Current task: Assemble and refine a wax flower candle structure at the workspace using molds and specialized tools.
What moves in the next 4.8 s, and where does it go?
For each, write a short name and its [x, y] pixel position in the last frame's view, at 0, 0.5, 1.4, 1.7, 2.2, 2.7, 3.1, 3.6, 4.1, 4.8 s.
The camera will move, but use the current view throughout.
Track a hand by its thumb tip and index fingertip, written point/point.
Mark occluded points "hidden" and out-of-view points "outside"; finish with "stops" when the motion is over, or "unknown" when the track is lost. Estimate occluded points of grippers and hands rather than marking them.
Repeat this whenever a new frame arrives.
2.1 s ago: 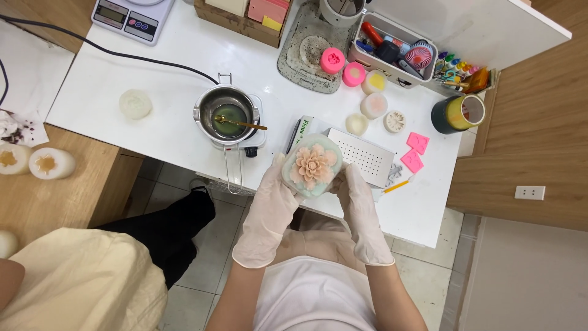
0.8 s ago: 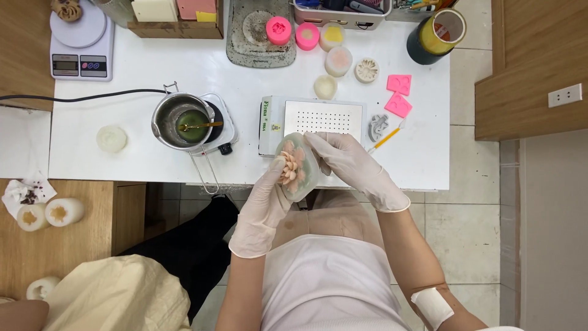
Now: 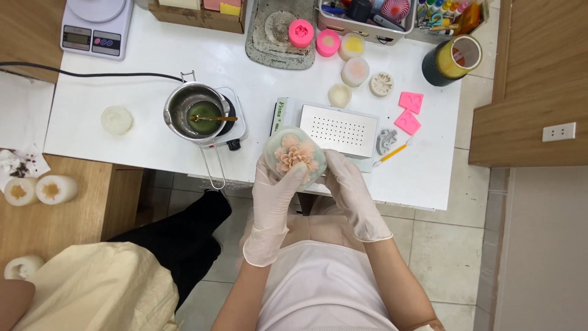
peach wax flower on pale green base: [294, 157] [261, 162] [193, 152] [193, 153] [184, 157] [191, 150] [201, 126] [205, 111] [207, 115] [210, 116]
long gold spoon: [214, 118] [214, 118] [209, 97] [216, 85] [219, 96] [226, 89] [224, 67] [227, 77] [230, 87] [229, 89]
left hand: [302, 164]/[290, 141] [258, 164]/[254, 146] [206, 156]/[191, 145] [207, 159]/[191, 150] [198, 161]/[182, 154] [201, 151]/[188, 144] [212, 130]/[200, 124] [219, 120]/[204, 104] [221, 127]/[207, 109] [225, 129]/[211, 112]
right hand: [332, 153]/[315, 154] [305, 131]/[295, 130] [234, 87]/[229, 86] [247, 74]/[241, 80] [248, 74]/[241, 85] [261, 63]/[252, 74] [268, 29]/[262, 44] [281, 32]/[269, 50] [288, 42]/[274, 56] [291, 42]/[278, 59]

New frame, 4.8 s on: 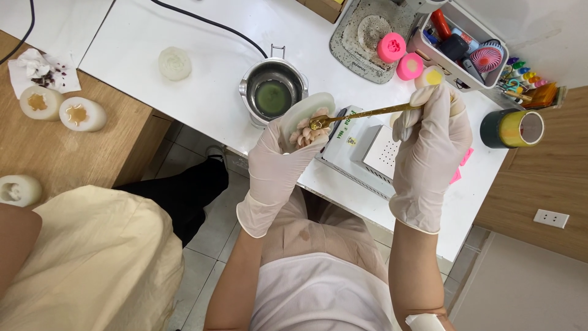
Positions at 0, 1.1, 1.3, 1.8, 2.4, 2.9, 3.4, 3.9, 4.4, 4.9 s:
peach wax flower on pale green base: [307, 123] [308, 125] [309, 126] [309, 125] [284, 119] [228, 111] [251, 115] [289, 121] [348, 129] [401, 143]
long gold spoon: [365, 113] [366, 114] [367, 114] [367, 114] [355, 95] [309, 88] [297, 102] [288, 105] [280, 107] [280, 107]
left hand: [322, 144]/[307, 117] [323, 145]/[308, 120] [323, 146]/[309, 121] [324, 145]/[309, 120] [300, 137]/[283, 112] [248, 122]/[226, 109] [267, 131]/[248, 114] [304, 139]/[289, 113] [368, 154]/[357, 133] [410, 164]/[398, 141]
right hand: [446, 89]/[421, 99] [451, 92]/[426, 101] [453, 92]/[428, 103] [459, 91]/[429, 109] [429, 77]/[406, 85] [350, 84]/[336, 87] [320, 100]/[313, 100] [339, 124]/[345, 113] [375, 146]/[354, 127] [416, 162]/[400, 145]

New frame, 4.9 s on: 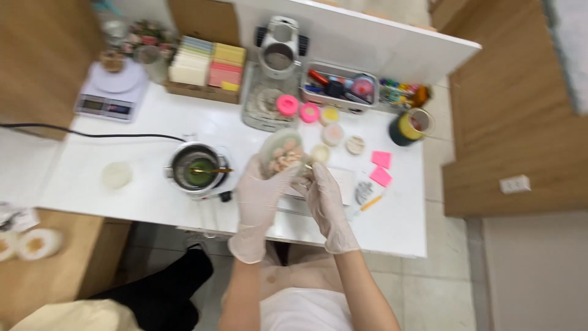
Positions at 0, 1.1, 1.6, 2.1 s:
peach wax flower on pale green base: [282, 154] [296, 162] [300, 162] [296, 167]
left hand: [294, 166]/[282, 154] [308, 173]/[295, 159] [312, 175]/[299, 158] [309, 179]/[297, 159]
right hand: [317, 165]/[303, 159] [447, 305]/outside [440, 310]/[450, 304] [365, 176]/[378, 185]

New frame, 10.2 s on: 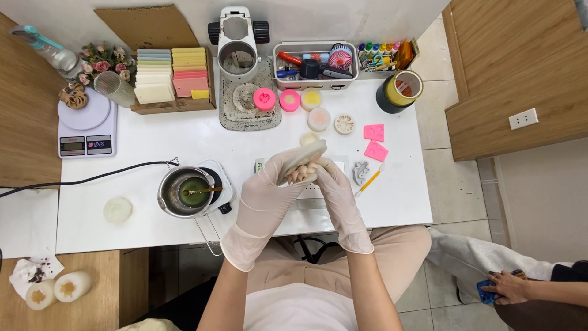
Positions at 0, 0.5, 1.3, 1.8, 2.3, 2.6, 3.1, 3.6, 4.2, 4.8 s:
left hand: [313, 181]/[308, 152] [308, 179]/[298, 153] [300, 176]/[290, 158] [300, 178]/[292, 158] [302, 176]/[292, 154] [304, 175]/[292, 151] [304, 184]/[296, 160] [305, 187]/[295, 160] [309, 191]/[299, 160] [302, 170]/[295, 154]
right hand: [317, 168]/[309, 163] [315, 168]/[306, 162] [315, 171]/[305, 163] [316, 172]/[306, 165] [314, 174]/[304, 166] [313, 174]/[303, 167] [322, 173]/[313, 165] [323, 178]/[316, 167] [327, 180]/[322, 168] [324, 170]/[314, 166]

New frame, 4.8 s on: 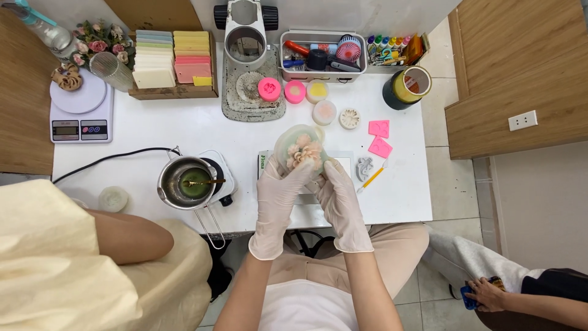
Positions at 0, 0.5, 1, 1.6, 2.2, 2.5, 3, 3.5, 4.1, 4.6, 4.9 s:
peach wax flower on pale green base: [300, 152] [314, 159] [319, 162] [309, 166] [306, 173] [295, 164] [299, 160] [300, 176] [300, 182] [285, 188] [283, 184]
left hand: [309, 163]/[301, 145] [293, 164]/[305, 156] [301, 170]/[306, 160] [321, 182]/[294, 141] [320, 188]/[294, 142] [305, 178]/[290, 147] [269, 161]/[288, 153] [272, 165]/[290, 162] [293, 179]/[294, 173] [282, 185]/[283, 177] [262, 178]/[274, 172]
right hand: [330, 163]/[319, 158] [343, 151]/[334, 143] [350, 150]/[339, 142] [342, 156]/[334, 148] [342, 165]/[332, 153] [325, 172]/[321, 158] [325, 159]/[317, 157] [327, 156]/[316, 159] [320, 162]/[311, 167] [306, 170]/[296, 173] [308, 166]/[299, 172]

